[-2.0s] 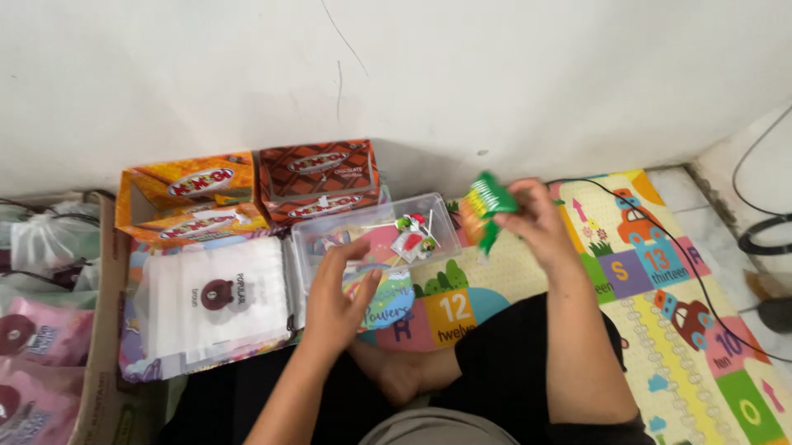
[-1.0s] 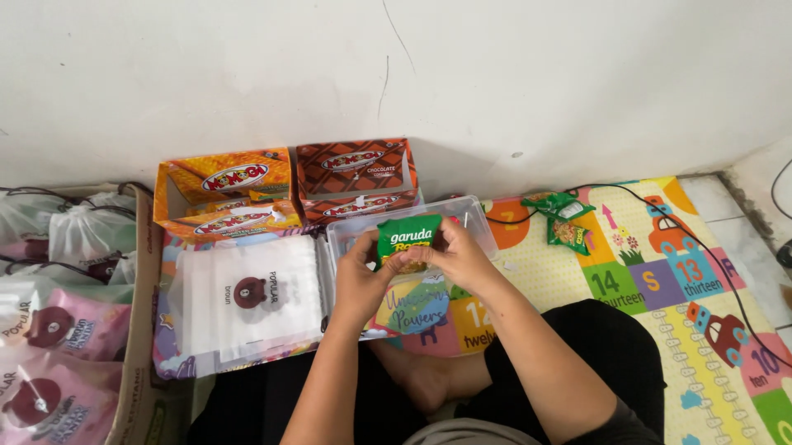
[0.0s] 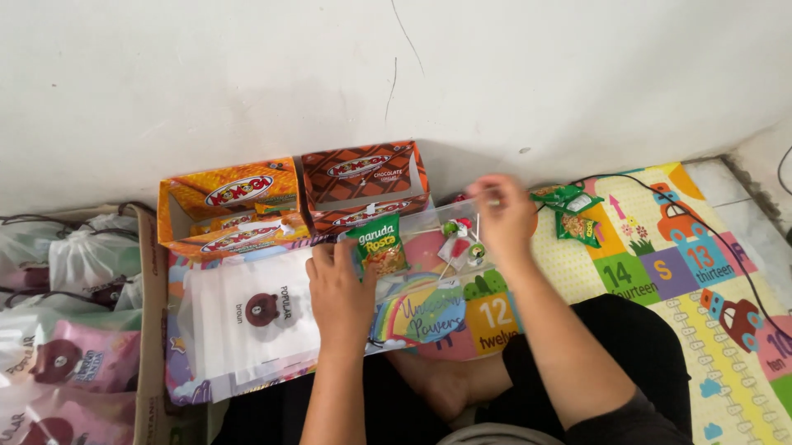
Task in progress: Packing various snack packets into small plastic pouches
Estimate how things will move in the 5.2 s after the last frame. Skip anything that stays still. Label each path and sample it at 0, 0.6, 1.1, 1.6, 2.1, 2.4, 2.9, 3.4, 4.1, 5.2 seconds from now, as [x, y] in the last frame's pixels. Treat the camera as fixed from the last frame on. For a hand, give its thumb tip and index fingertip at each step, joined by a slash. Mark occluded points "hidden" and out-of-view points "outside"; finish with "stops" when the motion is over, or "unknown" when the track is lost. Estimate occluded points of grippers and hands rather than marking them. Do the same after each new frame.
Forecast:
brown Hello Panda packet: hidden hidden hidden hidden [548, 219] [543, 174] [399, 257] [393, 254] [402, 250] [384, 255]
left hand: [371, 272]/[352, 247] [354, 266]/[350, 244] [357, 266]/[352, 242] [364, 250]/[345, 237] [357, 249]/[330, 230] [364, 247]/[355, 230] [395, 268]/[389, 252] [356, 256]/[388, 262] [358, 248]/[363, 223] [322, 246]/[309, 240]
right hand: [474, 188]/[479, 183] [482, 224]/[481, 218] [485, 245]/[481, 223] [513, 223]/[530, 202] [548, 218]/[553, 221] [540, 185]/[581, 189] [407, 268]/[411, 244] [415, 256]/[413, 249] [425, 266]/[419, 265] [395, 270]/[401, 232]

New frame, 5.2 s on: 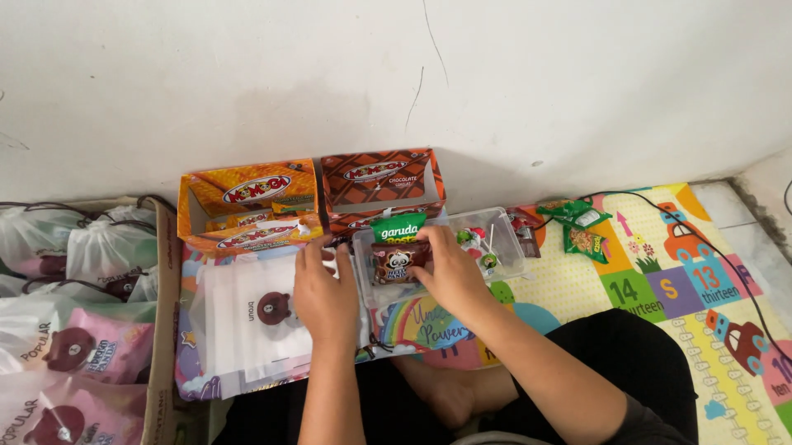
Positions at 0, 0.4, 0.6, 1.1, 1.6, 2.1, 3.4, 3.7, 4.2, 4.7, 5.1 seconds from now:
small yellow Momogi packet: hidden hidden hidden hidden [283, 227] [274, 233] [415, 240] [395, 247] [411, 263] [403, 279] [398, 283]
orange Momogi display box: [251, 206] [251, 206] [251, 206] [251, 206] [246, 224] [245, 229] [249, 218] stops
left hand: [341, 250]/[328, 243] [408, 256]/[377, 219] [408, 259]/[374, 219] [401, 248]/[366, 217] [325, 243]/[313, 250] [324, 257]/[319, 264] [381, 257]/[370, 225] [403, 264]/[388, 236] [374, 249]/[380, 245] [336, 264]/[329, 265] [354, 285]/[330, 281]
right hand: [410, 277]/[418, 240] [412, 209]/[418, 203] [390, 188]/[387, 187] [346, 192]/[355, 190] [288, 208]/[282, 207] [288, 224]/[288, 229] [418, 259]/[435, 260] [416, 251]/[419, 235] [421, 269]/[427, 227] [414, 287]/[409, 273] [412, 282]/[411, 278]

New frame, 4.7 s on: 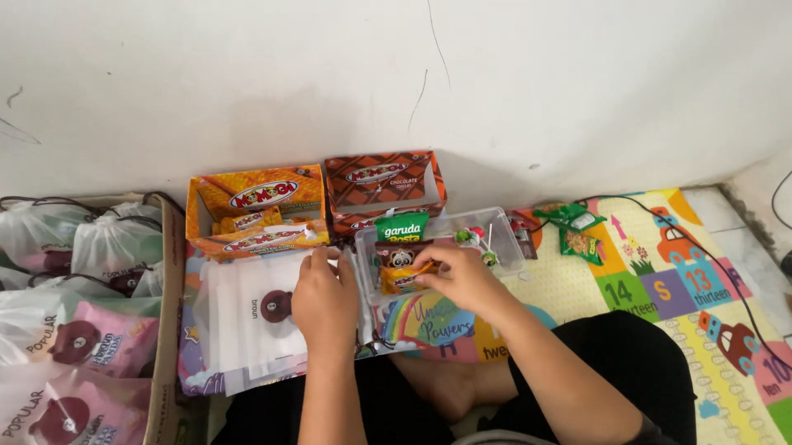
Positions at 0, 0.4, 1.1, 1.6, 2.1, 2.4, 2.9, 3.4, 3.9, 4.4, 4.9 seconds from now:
green Garuda Rosta snack packet: [402, 230] [402, 230] [402, 230] [402, 230] [401, 229] [403, 234] [420, 233] [417, 244] [409, 252] [419, 239] [378, 255]
frosted drawstring pouch with bear print: [281, 305] [283, 308] [311, 301] [321, 281] [332, 270] [336, 272] [339, 269] [330, 260] [330, 268] [334, 255] [375, 235]
left hand: [342, 260]/[335, 261] [357, 283]/[334, 278] [361, 267]/[342, 242] [374, 279]/[370, 244] [358, 273]/[351, 240] [359, 278]/[357, 243] [364, 279]/[361, 238] [359, 273]/[354, 229] [373, 278]/[366, 233] [391, 283]/[395, 234] [440, 307]/[462, 256]
right hand: [418, 282]/[413, 269] [415, 279]/[414, 275] [388, 281]/[380, 263] [387, 279]/[395, 256] [413, 240]/[408, 221] [418, 231]/[418, 216] [432, 235]/[439, 229] [450, 246]/[462, 252] [436, 266]/[449, 266] [441, 251]/[456, 250] [422, 274]/[424, 257]

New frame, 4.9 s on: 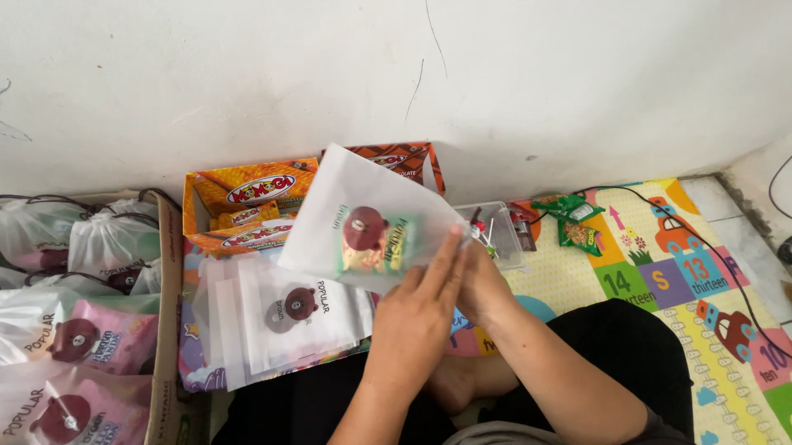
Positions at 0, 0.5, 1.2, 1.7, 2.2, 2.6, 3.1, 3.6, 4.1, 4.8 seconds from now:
green Garuda Rosta snack packet: [377, 245] [386, 230] [388, 269] [301, 248] [323, 255] [332, 254] [364, 255] hidden hidden [345, 306]
brown Hello Panda packet: hidden hidden hidden [410, 250] [461, 217] [503, 189] [439, 225] [395, 246] [357, 228] hidden
frosted drawstring pouch with bear print: [374, 225] [405, 230] [437, 260] [305, 194] [347, 216] [361, 220] [411, 236] [425, 252] [390, 232] [353, 320]
left hand: [440, 296]/[461, 245] [447, 297]/[461, 257] [403, 277]/[395, 254] [260, 259]/[275, 228] [317, 251]/[310, 233] [327, 249]/[317, 235] [362, 252]/[348, 228] [421, 285]/[378, 223] [377, 260]/[343, 222] [277, 274]/[307, 245]
right hand: [422, 264]/[424, 247] [425, 264]/[420, 248] [440, 265]/[427, 253] [422, 265]/[424, 235] [446, 236]/[445, 207] [511, 199]/[520, 172] [509, 222]/[471, 217] [473, 250]/[423, 243] [453, 267]/[443, 240] [417, 285]/[404, 256]

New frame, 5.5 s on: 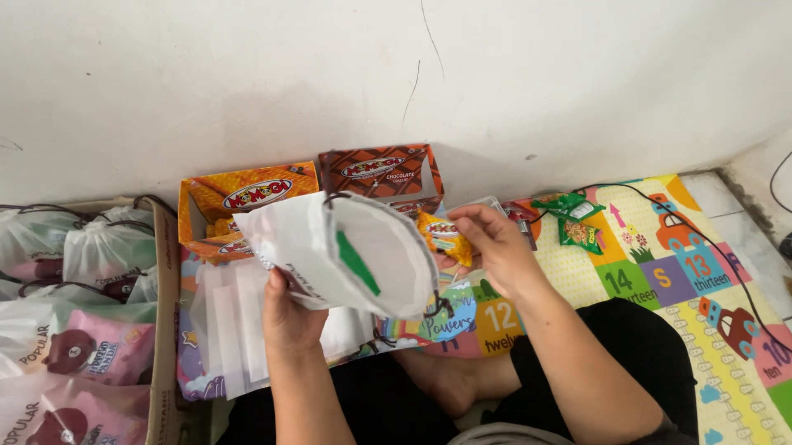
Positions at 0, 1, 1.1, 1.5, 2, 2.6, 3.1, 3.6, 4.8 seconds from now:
green Garuda Rosta snack packet: [351, 263] hidden hidden hidden hidden [350, 324] [363, 296] hidden hidden
brown Hello Panda packet: hidden [369, 257] [371, 258] [360, 256] [317, 242] hidden hidden [325, 252] [397, 225]
small yellow Momogi packet: [445, 239] [443, 236] [418, 242] hidden hidden hidden hidden hidden hidden
frosted drawstring pouch with bear print: [337, 253] [406, 252] [406, 254] [397, 252] [370, 225] [348, 326] [357, 298] [380, 242] [436, 190]
green lollipop with white stick: [487, 254] [487, 254] [487, 254] [487, 254] [487, 254] [478, 249] [472, 245] [517, 253] hidden
left hand: [267, 267]/[301, 245] [381, 284]/[367, 244] [385, 287]/[369, 244] [372, 275]/[353, 244] [312, 252]/[323, 249] [282, 279]/[313, 251] [295, 283]/[313, 251] [329, 258]/[339, 264] [373, 244]/[379, 210]
right hand: [459, 221]/[449, 212] [461, 255]/[485, 239] [451, 253]/[466, 234] [470, 248]/[457, 262] [501, 218]/[489, 212] [471, 248]/[479, 237] [460, 253]/[471, 245] [525, 263]/[524, 243] [424, 266]/[437, 214]

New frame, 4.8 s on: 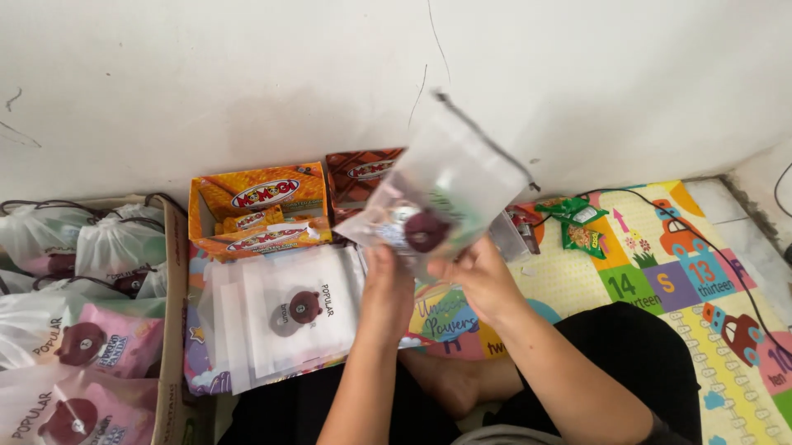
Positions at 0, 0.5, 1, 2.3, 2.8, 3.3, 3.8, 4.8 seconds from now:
green Garuda Rosta snack packet: hidden [444, 247] [450, 263] [447, 239] [450, 253] [451, 257] hidden hidden
brown Hello Panda packet: [402, 225] hidden hidden [430, 267] hidden hidden hidden hidden
frosted drawstring pouch with bear print: [441, 192] [438, 247] [443, 269] [422, 226] [444, 258] [448, 262] [441, 268] [445, 263]
left hand: [378, 243]/[385, 210] [426, 295]/[403, 225] [428, 302]/[433, 240] [444, 293]/[413, 263] [432, 278]/[394, 230] [385, 263]/[408, 237] [304, 277]/[333, 269] [463, 316]/[395, 246]
right hand: [428, 266]/[441, 215] [444, 272]/[444, 221] [439, 285]/[435, 239] [460, 293]/[462, 235] [449, 274]/[450, 238] [510, 232]/[477, 218] [550, 207]/[521, 211] [515, 280]/[463, 208]

